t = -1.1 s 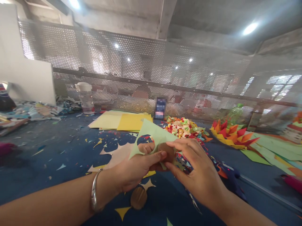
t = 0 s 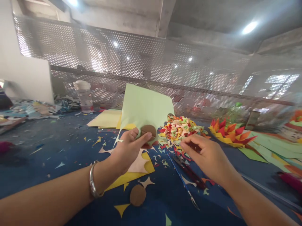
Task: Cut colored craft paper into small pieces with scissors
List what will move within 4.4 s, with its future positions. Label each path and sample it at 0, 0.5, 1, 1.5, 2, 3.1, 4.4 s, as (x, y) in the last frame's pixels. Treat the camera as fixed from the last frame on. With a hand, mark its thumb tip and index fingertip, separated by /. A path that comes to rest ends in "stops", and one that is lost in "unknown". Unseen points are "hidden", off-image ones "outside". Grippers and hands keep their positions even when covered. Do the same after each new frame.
light green paper sheet: (145, 112) (144, 126) (143, 127) (143, 128) (144, 126) (147, 129) (144, 125)
brown cardboard disc: (148, 132) (153, 138) (154, 139) (153, 138) (154, 139) (160, 144) (153, 138)
small red-handled scissors: (189, 172) (185, 162) (187, 152) (173, 153) (174, 148) (174, 148) (178, 143)
left hand: (155, 134)/(155, 135) (159, 139)/(155, 141) (159, 138)/(156, 140) (159, 138)/(155, 139) (161, 138)/(156, 140) (164, 144)/(161, 152) (158, 139)/(153, 142)
right hand: (182, 145)/(182, 151) (189, 165)/(192, 170) (183, 143)/(186, 153) (167, 152)/(171, 158) (172, 146)/(170, 148) (174, 145)/(174, 149) (172, 145)/(174, 149)

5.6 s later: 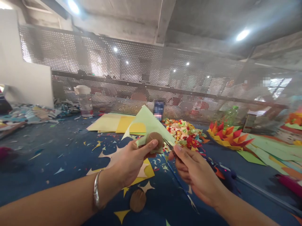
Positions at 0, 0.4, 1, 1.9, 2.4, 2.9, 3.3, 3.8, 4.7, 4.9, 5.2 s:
light green paper sheet: (149, 125) (150, 126) (153, 128) (156, 128) (160, 130) (160, 129) (161, 129) (162, 127) (166, 133) (168, 138) (170, 138)
brown cardboard disc: (154, 142) (155, 143) (156, 145) (157, 145) (160, 150) (161, 150) (161, 150) (161, 150) (160, 151) stops
right hand: (175, 145)/(171, 160) (175, 144)/(172, 162) (175, 143)/(173, 161) (175, 144)/(176, 163) (175, 145)/(175, 164) (175, 145)/(175, 163) (175, 146)/(177, 164) (176, 146)/(178, 164) (175, 147)/(179, 167) stops

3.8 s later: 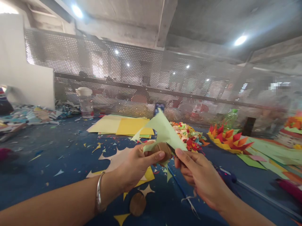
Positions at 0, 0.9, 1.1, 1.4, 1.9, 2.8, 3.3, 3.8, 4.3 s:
light green paper sheet: (163, 130) (167, 136) (169, 141) (171, 141) (172, 140) (171, 148) (173, 147) (178, 141) (173, 142)
brown cardboard disc: (162, 153) (161, 154) (160, 154) (160, 155) (160, 156) (158, 159) (160, 162) (164, 152) (155, 145)
small red-handled scissors: (177, 157) (176, 155) (176, 155) (176, 155) (175, 155) (175, 160) (177, 162) (181, 155) (173, 153)
left hand: (168, 152)/(172, 160) (167, 156)/(167, 161) (166, 156)/(167, 160) (165, 158)/(166, 156) (165, 158)/(164, 161) (163, 164)/(160, 169) (169, 170)/(169, 166) (170, 156)/(170, 156) (160, 145)/(162, 144)
right hand: (177, 149)/(179, 168) (176, 150)/(180, 170) (176, 151)/(181, 171) (176, 152)/(181, 171) (176, 152)/(181, 170) (174, 159)/(184, 174) (167, 165)/(168, 170) (171, 157)/(171, 162) (174, 151)/(174, 166)

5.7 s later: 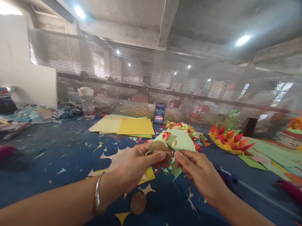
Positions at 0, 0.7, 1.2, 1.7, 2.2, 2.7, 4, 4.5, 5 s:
light green paper sheet: (178, 141) (187, 150) (181, 159) stops
left hand: (168, 153)/(169, 155) (166, 154)/(167, 159) (164, 156)/(166, 162) (166, 157)/(164, 166) (168, 158)/(169, 165) (167, 159)/(170, 164) (169, 161)/(168, 159) (167, 154)/(167, 160) (164, 150)/(163, 157)
right hand: (175, 152)/(179, 168) (176, 152)/(181, 169) (176, 155)/(184, 171) (175, 156)/(183, 171) (175, 156)/(182, 170) (175, 158)/(184, 172) (172, 159)/(175, 165) (176, 156)/(174, 165) (176, 153)/(179, 169)

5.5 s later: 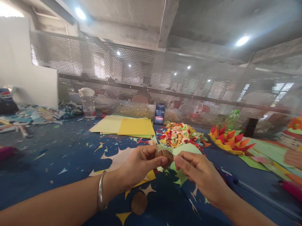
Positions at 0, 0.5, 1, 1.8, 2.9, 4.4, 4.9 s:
left hand: (170, 159)/(170, 164) (169, 158)/(168, 165) (168, 160)/(164, 167) (169, 161)/(161, 166) (168, 160)/(166, 163) (167, 164)/(167, 170) (167, 168)/(161, 175)
right hand: (175, 156)/(180, 172) (176, 157)/(183, 172) (176, 157)/(185, 172) (175, 157)/(185, 171) (176, 156)/(186, 170) (175, 160)/(189, 173) (174, 162)/(189, 174)

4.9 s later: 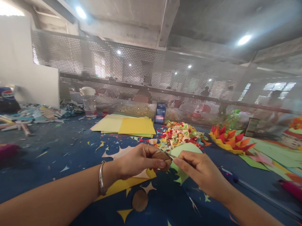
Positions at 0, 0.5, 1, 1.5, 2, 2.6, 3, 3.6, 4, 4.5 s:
brown cardboard disc: (161, 158) (160, 159) (153, 154) (148, 159) (149, 150) hidden hidden hidden (130, 156) (130, 156)
small red-handled scissors: (175, 158) (174, 158) (190, 149) (188, 149) (190, 147) (182, 151) (178, 158) (181, 155) (184, 151) (181, 153)
light green paper circle: hidden hidden hidden hidden (149, 163) (149, 163) (149, 162) (148, 150) (132, 147) (131, 148)
left hand: (168, 166)/(161, 173) (167, 168)/(167, 172) (155, 166)/(156, 151) (148, 167)/(151, 155) (154, 151)/(150, 151) (143, 156)/(140, 156) (150, 161)/(149, 155) (143, 146)/(145, 144) (131, 145)/(131, 143) (128, 150)/(126, 148)
right hand: (175, 160)/(190, 172) (174, 159)/(187, 172) (183, 145)/(184, 155) (181, 146)/(185, 157) (184, 143)/(187, 153) (176, 151)/(184, 160) (172, 159)/(183, 167) (174, 156)/(184, 164) (178, 152)/(190, 161) (175, 156)/(185, 163)

